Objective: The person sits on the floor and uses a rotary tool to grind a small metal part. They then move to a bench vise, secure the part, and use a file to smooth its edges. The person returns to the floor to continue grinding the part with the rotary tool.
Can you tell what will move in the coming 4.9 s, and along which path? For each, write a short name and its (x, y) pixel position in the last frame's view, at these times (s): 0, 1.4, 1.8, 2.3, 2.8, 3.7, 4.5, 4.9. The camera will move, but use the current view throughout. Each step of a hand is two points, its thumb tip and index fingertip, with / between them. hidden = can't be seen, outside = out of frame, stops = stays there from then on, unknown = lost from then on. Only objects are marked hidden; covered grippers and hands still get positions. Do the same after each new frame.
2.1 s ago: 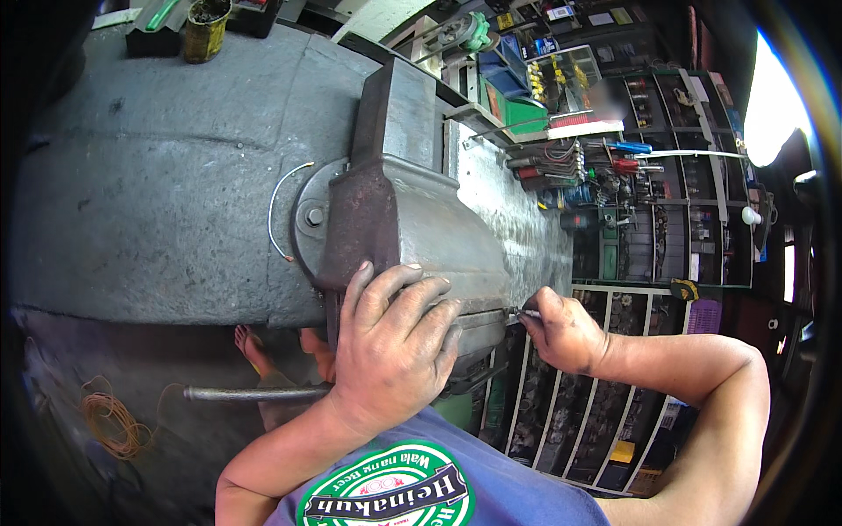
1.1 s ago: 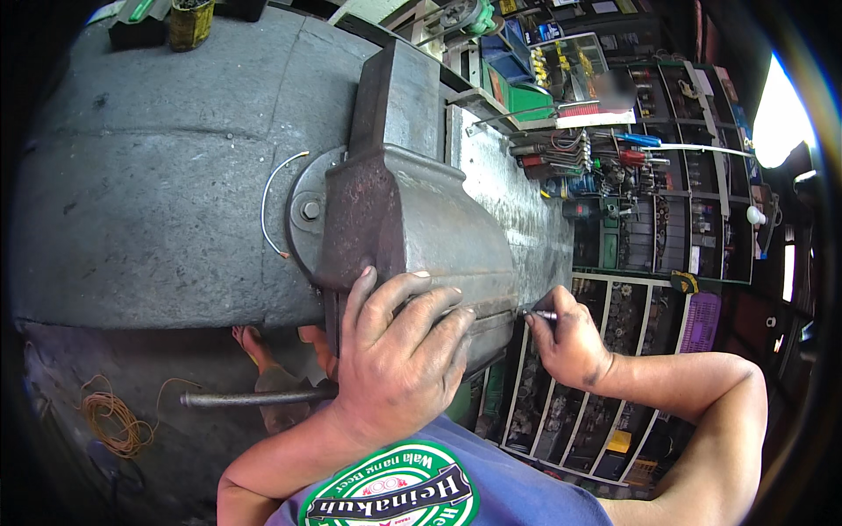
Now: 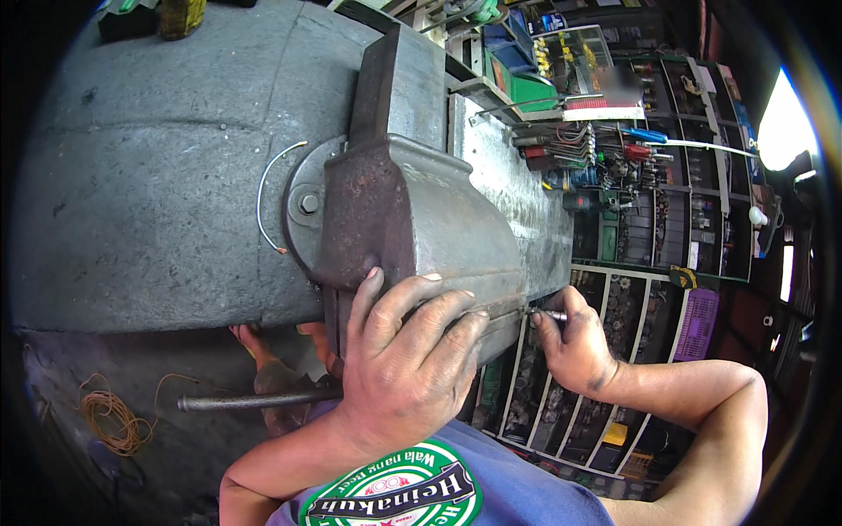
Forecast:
small silver screwdriver: (553, 314) (479, 339) (489, 321) (491, 317) (477, 317) (459, 314) (455, 305) (450, 301)
left hand: (467, 343)/(475, 322) (488, 311)/(496, 292) (491, 310)/(490, 295) (487, 309)/(487, 293) (483, 315)/(486, 295) (475, 326)/(474, 314) (480, 331)/(473, 316) (480, 334)/(468, 319)
right hand: (538, 315)/(551, 314) (475, 344)/(466, 337) (485, 326)/(477, 319) (487, 324)/(477, 318) (475, 321)/(466, 318) (457, 317)/(450, 314) (452, 306)/(445, 304) (447, 301)/(440, 301)

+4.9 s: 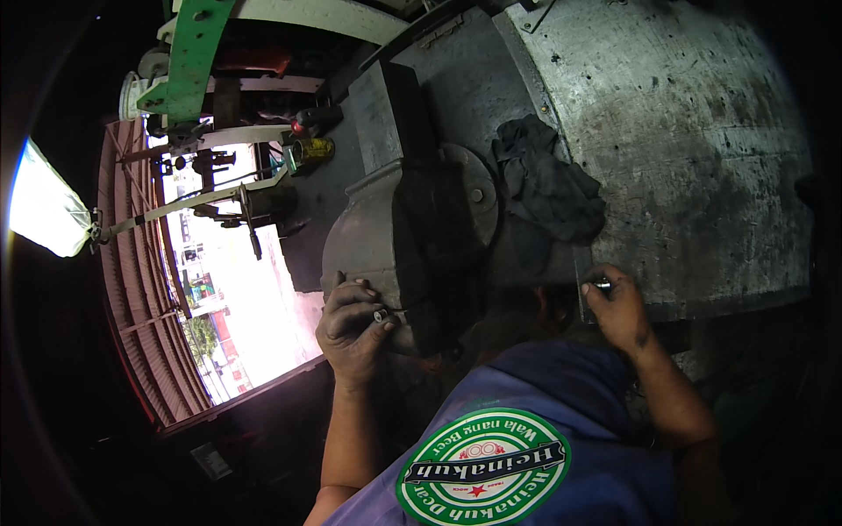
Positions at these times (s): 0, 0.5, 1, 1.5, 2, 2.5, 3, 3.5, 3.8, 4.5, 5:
small metal mandrel bit with cutting disc: (379, 316) (379, 316) (379, 316) (379, 316) (379, 316) (379, 316) (379, 316) (379, 316) (379, 316) (401, 313) (420, 311)
small silver screwdriver: (601, 285) (603, 281) (602, 279) (603, 279) (603, 278) (607, 270) (560, 284) (517, 331) (527, 344) (430, 302) (489, 313)
steel vise handle: (427, 319) (427, 319) (427, 319) (427, 319) (427, 319) (427, 319) (427, 319) (427, 319) (427, 319) (456, 312) (508, 383)
left hand: (398, 323)/(380, 306) (394, 325)/(375, 312) (395, 326)/(381, 310) (399, 323)/(382, 306) (401, 317)/(388, 303) (406, 308)/(396, 296) (411, 303)/(402, 287) (414, 304)/(406, 285) (396, 314)/(378, 289) (452, 311)/(444, 306) (458, 420)/(512, 375)
right hand: (586, 285)/(585, 283) (588, 279)/(588, 275) (589, 278)/(589, 275) (589, 279)/(590, 272) (588, 277)/(590, 272) (598, 273)/(597, 263) (552, 295)/(557, 282) (510, 337)/(517, 325) (495, 341)/(511, 325) (421, 298)/(418, 282) (452, 301)/(457, 278)

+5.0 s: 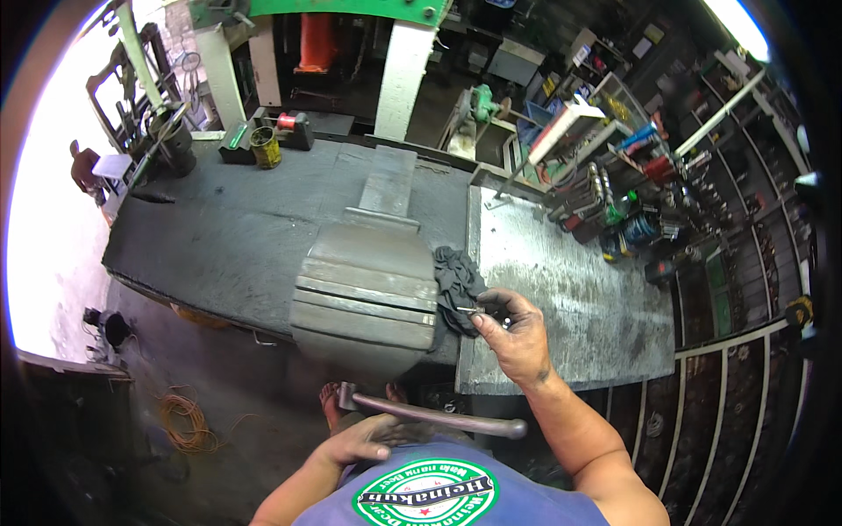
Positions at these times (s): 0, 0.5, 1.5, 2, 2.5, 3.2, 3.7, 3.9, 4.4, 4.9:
small metal mandrel bit with cutting disc: (471, 310) (480, 392) (483, 399) (486, 401) (482, 426) hidden hidden hidden hidden hidden
small silver screwdriver: (505, 322) (511, 393) (503, 398) (504, 402) hidden hidden hidden outside outside outside
left hand: (391, 455)/(419, 422) (468, 397)/(465, 385) (467, 401)/(465, 398) (466, 404)/(469, 397) (463, 426)/(468, 419) outside outside outside outside outside
right hand: (471, 317)/(474, 305) (478, 396)/(480, 378) (476, 404)/(476, 388) (479, 400)/(476, 392) (481, 429)/(476, 431) outside outside outside outside outside

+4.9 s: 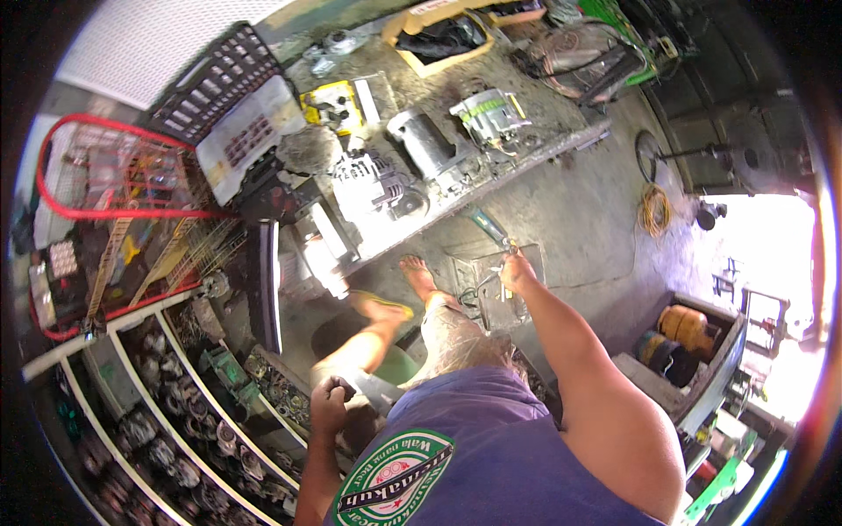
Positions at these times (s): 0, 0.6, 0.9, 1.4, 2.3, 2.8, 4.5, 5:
dark handheld rotary tool: (523, 283) (523, 283) (523, 283) (523, 283) (525, 270) (540, 265) (409, 342) (405, 338)
left hand: (342, 390)/(348, 389) (299, 360)/(303, 357) (303, 352)/(301, 345) (336, 330)/(337, 324) (352, 312)/(353, 305) (355, 316)/(356, 308) (378, 316)/(377, 301) (375, 312)/(370, 292)
right hand: (500, 270)/(502, 265) (430, 313)/(431, 315) (383, 313)/(383, 313) (399, 284)/(402, 281) (509, 296)/(529, 270) (542, 295)/(553, 280) (395, 335)/(388, 329) (390, 332)/(384, 330)

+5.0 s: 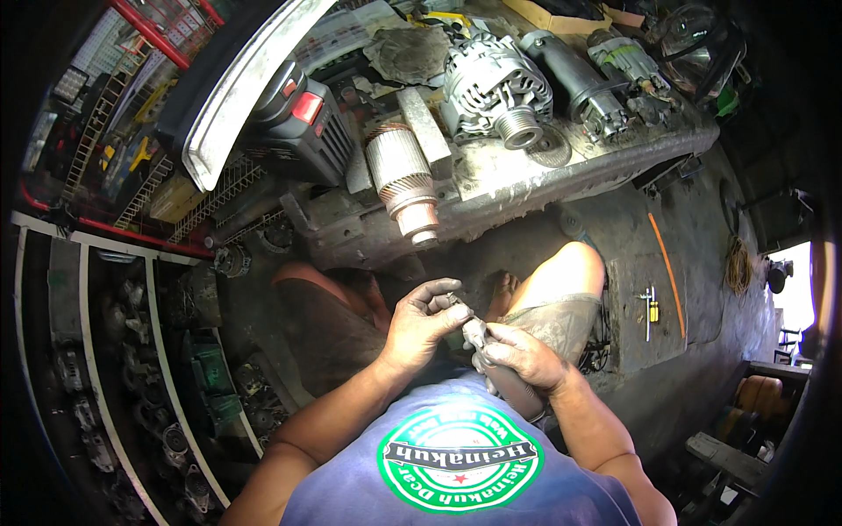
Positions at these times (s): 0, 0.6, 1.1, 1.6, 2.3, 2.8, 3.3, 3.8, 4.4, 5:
small metal mandrel bit with cutting disc: (457, 301) (451, 303) (447, 304) (439, 308) (452, 299) (464, 280) (480, 255) (475, 225) (482, 230) (485, 231)
dark handheld rotary tool: (501, 371) (501, 369) (501, 371) (497, 375) (498, 337) (506, 336) (546, 302) (588, 211) (605, 205) (606, 205)
left hand: (462, 310)/(456, 279) (452, 316)/(454, 277) (451, 317)/(458, 281) (451, 324)/(463, 320) (462, 312)/(472, 305) (481, 331)/(486, 291) (501, 297)/(508, 264) (501, 237)/(522, 216) (506, 233)/(540, 225) (512, 241)/(532, 231)
right hand: (487, 348)/(471, 347) (479, 348)/(462, 346) (478, 353)/(463, 352) (476, 360)/(459, 359) (468, 355)/(472, 329) (498, 346)/(489, 318) (515, 323)/(515, 278) (508, 245)/(496, 204) (504, 227)/(499, 208) (498, 222)/(510, 213)

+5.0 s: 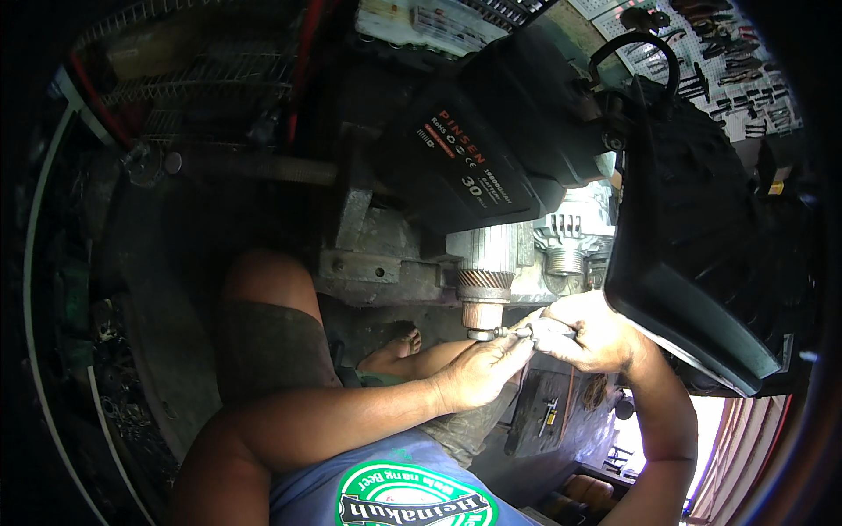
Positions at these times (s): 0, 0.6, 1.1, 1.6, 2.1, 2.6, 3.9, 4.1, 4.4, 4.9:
left hand: (528, 353)/(527, 341) (530, 348)/(534, 334) (529, 346)/(537, 333) (529, 346)/(536, 328) (531, 345)/(538, 328) (533, 344)/(540, 332) (534, 347)/(541, 327) stops

